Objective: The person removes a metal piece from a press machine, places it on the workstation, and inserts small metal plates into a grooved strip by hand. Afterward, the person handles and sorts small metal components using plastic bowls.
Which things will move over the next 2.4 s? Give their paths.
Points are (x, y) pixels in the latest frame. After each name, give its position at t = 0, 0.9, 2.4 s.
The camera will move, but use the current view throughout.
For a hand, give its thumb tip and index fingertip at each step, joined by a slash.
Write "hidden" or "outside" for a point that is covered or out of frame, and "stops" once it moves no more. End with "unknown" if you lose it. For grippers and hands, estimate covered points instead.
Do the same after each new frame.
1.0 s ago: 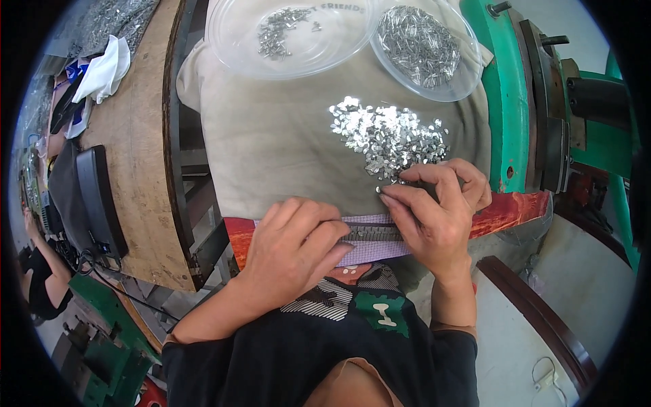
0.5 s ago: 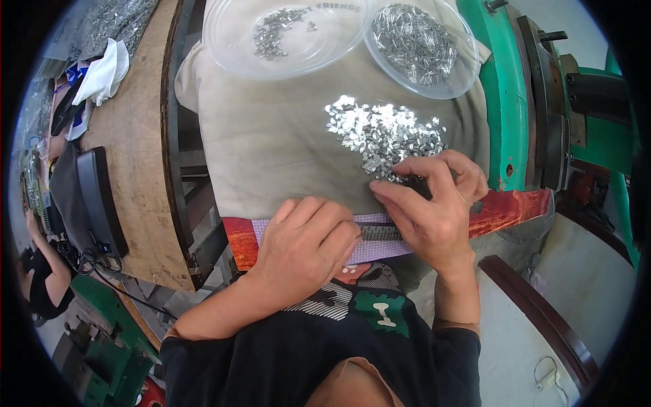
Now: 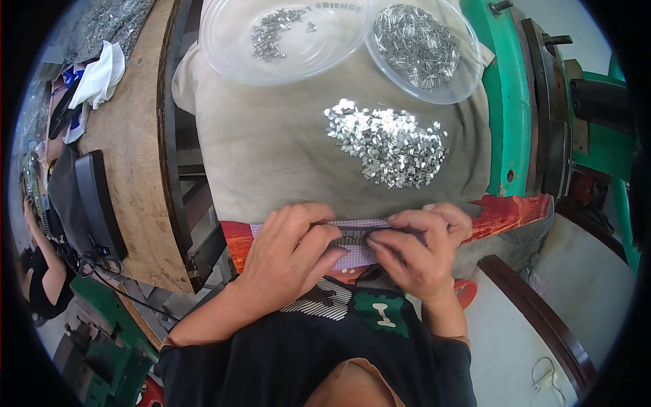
left hand: (335, 255)/(334, 234) (353, 251)/(353, 235) (353, 197)/(366, 184)
right hand: (378, 247)/(382, 240) (387, 247)/(390, 239) (389, 217)/(394, 209)

